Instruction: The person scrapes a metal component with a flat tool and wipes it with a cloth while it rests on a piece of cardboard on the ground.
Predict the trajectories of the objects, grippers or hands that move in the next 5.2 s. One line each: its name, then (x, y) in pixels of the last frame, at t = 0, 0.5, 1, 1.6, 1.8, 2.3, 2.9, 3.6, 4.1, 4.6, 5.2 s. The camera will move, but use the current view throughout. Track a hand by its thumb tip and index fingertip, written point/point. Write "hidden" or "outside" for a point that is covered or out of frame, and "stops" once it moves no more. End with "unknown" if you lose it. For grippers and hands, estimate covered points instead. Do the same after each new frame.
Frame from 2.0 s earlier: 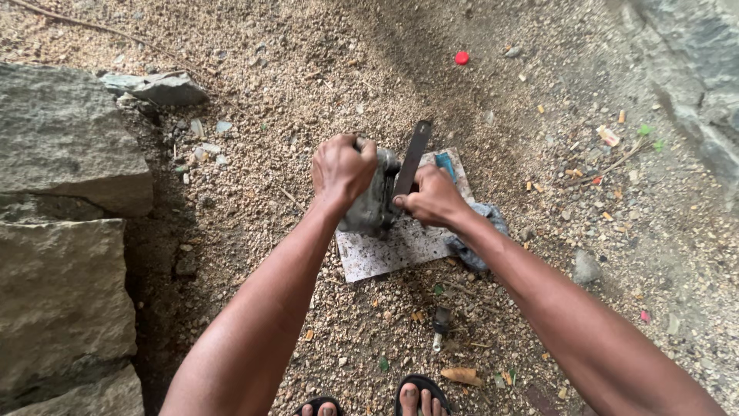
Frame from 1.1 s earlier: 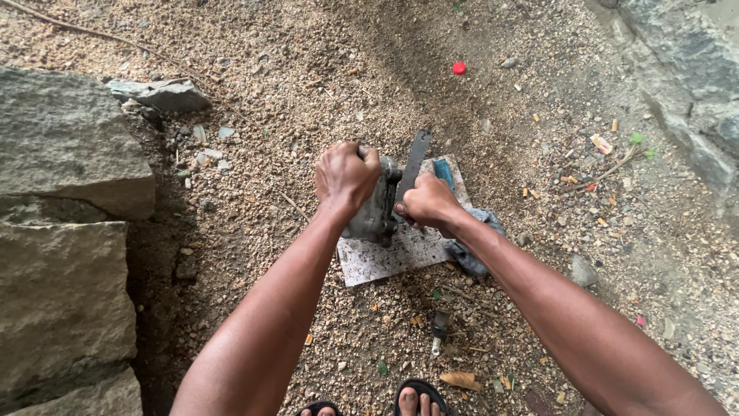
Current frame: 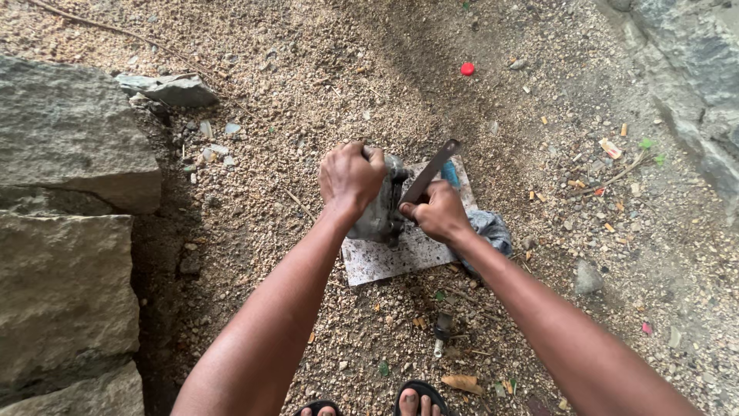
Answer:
flat metal scraper blade: (428, 173) (435, 176) (436, 165) (429, 160) (428, 167) (432, 162) (427, 156) (421, 171) (422, 166) stops
right hand: (408, 206)/(406, 210) (408, 205)/(406, 208) (404, 182)/(403, 176) (404, 181)/(401, 179) (405, 191)/(399, 188) (402, 179)/(402, 177) (402, 180)/(399, 175) (403, 202)/(394, 200) (404, 198)/(399, 198) (404, 189)/(398, 190) (406, 187)/(400, 185)

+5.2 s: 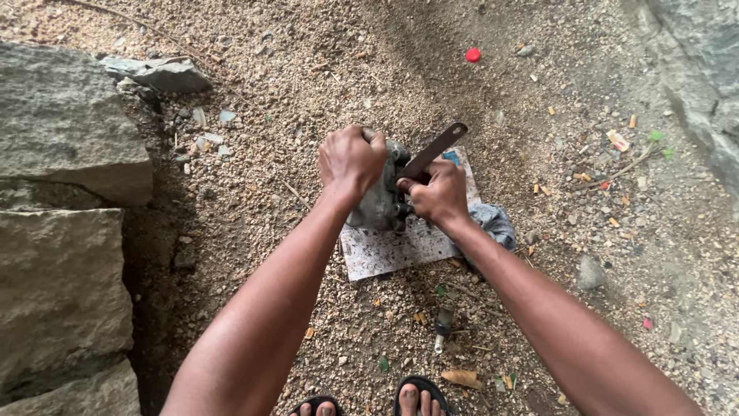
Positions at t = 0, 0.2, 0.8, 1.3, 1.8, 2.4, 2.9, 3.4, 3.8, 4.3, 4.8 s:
grey metal component: (380, 192) (380, 193) (383, 196) (385, 198) (381, 195) (380, 195) (379, 196) (382, 193) (383, 193) (419, 193) (405, 191)
flat metal scraper blade: (430, 154) (427, 155) (426, 159) (427, 153) (433, 158) (433, 159) (422, 155) (430, 149) (430, 149) (504, 183) (504, 191)
left hand: (368, 140)/(365, 157) (367, 140)/(364, 156) (370, 145)/(367, 160) (370, 146)/(367, 161) (367, 142)/(364, 156) (368, 142)/(367, 157) (368, 141)/(366, 158) (371, 142)/(367, 160) (372, 140)/(371, 156) (443, 225)/(433, 140) (414, 240)/(435, 157)
right hand: (409, 180)/(402, 178) (411, 179)/(401, 174) (413, 188)/(404, 185) (411, 184)/(403, 184) (411, 188)/(404, 191) (406, 184)/(399, 184) (405, 189)/(394, 188) (407, 181)/(401, 180) (410, 189)/(407, 188) (468, 199)/(473, 204) (469, 206)/(473, 217)

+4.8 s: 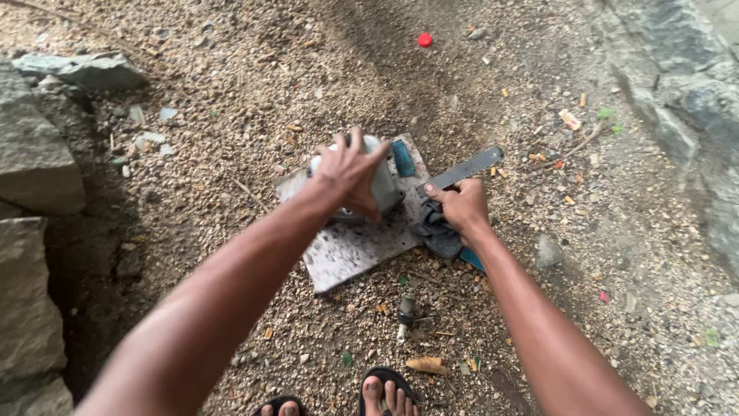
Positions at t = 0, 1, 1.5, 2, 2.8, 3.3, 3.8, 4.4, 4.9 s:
grey metal component: (363, 178) (320, 197) stops
flat metal scraper blade: (462, 172) (389, 183) (379, 180) (392, 182) (364, 174) (377, 175) (394, 234) (377, 212) (377, 213)
left hand: (374, 226)/(390, 142) (343, 237)/(331, 151) stops
right hand: (429, 189)/(434, 200) (373, 199)/(375, 203) (372, 200)/(370, 201) (375, 200)/(376, 203) (374, 198)/(368, 201) (376, 192)/(375, 190) (384, 218)/(370, 204) (379, 214)/(372, 201) (382, 217)/(374, 208)

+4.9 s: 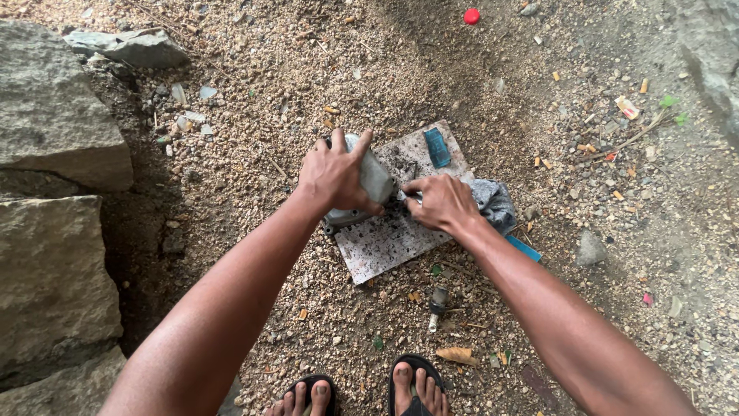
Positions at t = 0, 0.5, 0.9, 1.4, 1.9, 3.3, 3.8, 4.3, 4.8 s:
right hand: (416, 202)/(408, 192) (420, 201)/(407, 200) (409, 202)/(399, 198) (418, 198)/(419, 175) (411, 198)/(417, 206) (409, 208)/(405, 196) (428, 212)/(403, 199) (416, 211)/(405, 203) (427, 207)/(404, 202)

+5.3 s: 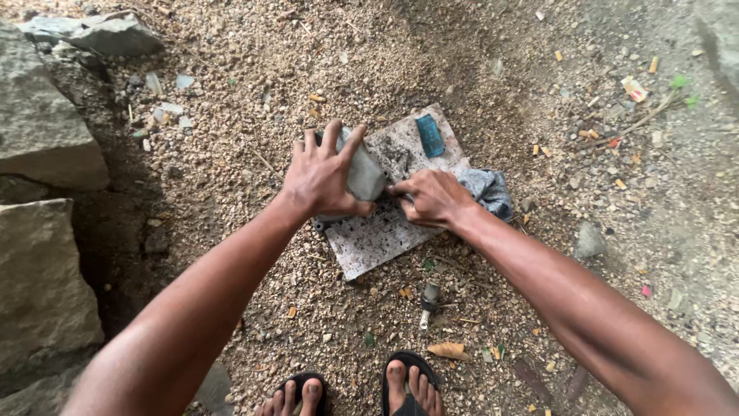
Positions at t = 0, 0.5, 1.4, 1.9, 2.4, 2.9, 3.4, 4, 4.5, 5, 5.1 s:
flat metal scraper blade: (400, 194) (397, 191) (399, 191) (399, 190) (400, 189) (411, 185) (396, 183) stops
right hand: (411, 199)/(393, 192) (411, 195)/(390, 186) (408, 196)/(395, 190) (408, 196)/(394, 193) (406, 197)/(392, 187) (407, 192)/(411, 183) (399, 186)/(409, 199) (396, 187)/(402, 201) (402, 189)/(407, 204) (395, 187)/(402, 203) (393, 185)/(394, 186)

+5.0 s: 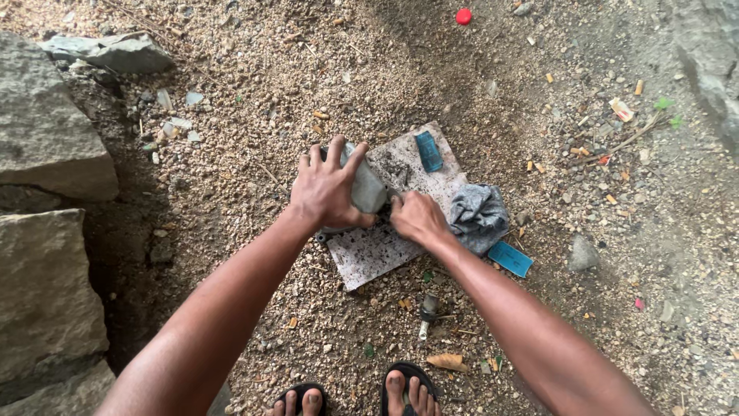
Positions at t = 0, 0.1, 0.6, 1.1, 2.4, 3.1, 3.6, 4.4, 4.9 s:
flat metal scraper blade: (396, 199) (396, 199) (405, 190) (411, 181) hidden (402, 197) (394, 196) (394, 197) (446, 177)
left hand: (368, 226)/(365, 145) (367, 225)/(365, 144) (367, 225)/(365, 142) (373, 227)/(364, 144) (369, 226)/(365, 141) (371, 224)/(368, 142) (371, 226)/(367, 142) (368, 223)/(367, 142) (362, 223)/(366, 120)
right hand: (395, 202)/(402, 218) (393, 200)/(394, 201) (409, 195)/(419, 212) (409, 184)/(419, 205) (408, 170)/(416, 199) (408, 202)/(420, 221) (404, 214)/(406, 215) (401, 212)/(406, 222) (446, 190)/(450, 184)

